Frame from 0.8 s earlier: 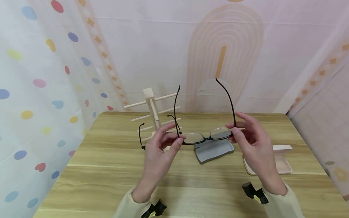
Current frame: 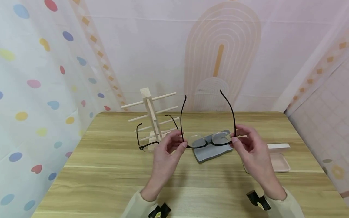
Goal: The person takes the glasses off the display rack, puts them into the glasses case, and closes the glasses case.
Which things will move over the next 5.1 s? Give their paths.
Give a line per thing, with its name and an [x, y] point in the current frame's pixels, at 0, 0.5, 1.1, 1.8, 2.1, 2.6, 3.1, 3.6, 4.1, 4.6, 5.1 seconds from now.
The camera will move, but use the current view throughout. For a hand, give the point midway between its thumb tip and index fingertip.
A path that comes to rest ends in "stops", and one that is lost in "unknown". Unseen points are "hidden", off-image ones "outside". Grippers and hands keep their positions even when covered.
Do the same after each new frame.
right hand: [225, 133] [225, 136] [224, 141] [221, 143] [221, 143] [220, 143] [220, 144] [218, 145] stops

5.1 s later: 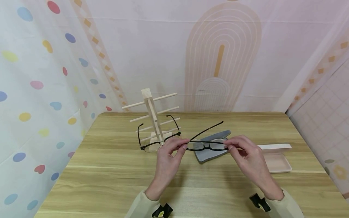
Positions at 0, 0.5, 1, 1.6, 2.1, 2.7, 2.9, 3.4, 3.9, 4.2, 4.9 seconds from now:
black-framed glasses: [207, 147] [206, 147] [207, 146] [210, 148] [214, 149] [216, 147] [217, 147] [216, 148] [215, 148] [215, 147] [213, 150]
left hand: [180, 143] [181, 144] [181, 145] [184, 148] [188, 150] [190, 153] [191, 153] [192, 153] [192, 152] [191, 151] [189, 151]
right hand: [218, 144] [218, 144] [218, 144] [221, 144] [224, 144] [225, 143] [225, 142] [223, 140] [223, 139] [222, 139] [219, 142]

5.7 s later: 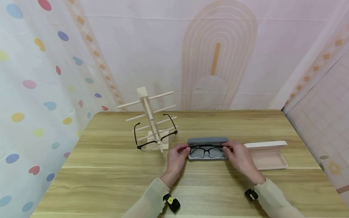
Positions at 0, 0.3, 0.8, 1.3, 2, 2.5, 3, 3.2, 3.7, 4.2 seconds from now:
left hand: [182, 147] [182, 146] [182, 146] [181, 146] [181, 147] [181, 147] [180, 147] [180, 148] [178, 146] [179, 138]
right hand: [215, 146] [215, 147] [216, 147] [216, 149] [216, 150] [215, 150] [216, 151] [216, 152] [220, 151] [217, 139]

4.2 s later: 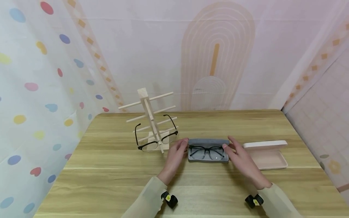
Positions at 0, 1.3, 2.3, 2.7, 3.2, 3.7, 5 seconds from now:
left hand: [179, 139] [183, 145] [183, 150] [182, 150] [182, 149] [180, 148] [169, 152]
right hand: [218, 139] [213, 146] [213, 152] [212, 153] [210, 151] [212, 145] [200, 143]

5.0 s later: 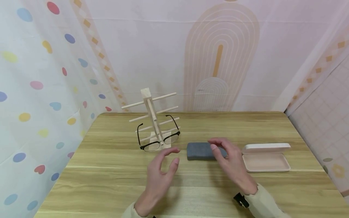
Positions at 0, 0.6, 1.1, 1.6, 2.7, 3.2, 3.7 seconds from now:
left hand: [171, 153] [146, 149] [126, 143] [123, 139] [129, 141] stops
right hand: [202, 143] [192, 141] [185, 137] [180, 130] [171, 124] [169, 125] [168, 126]

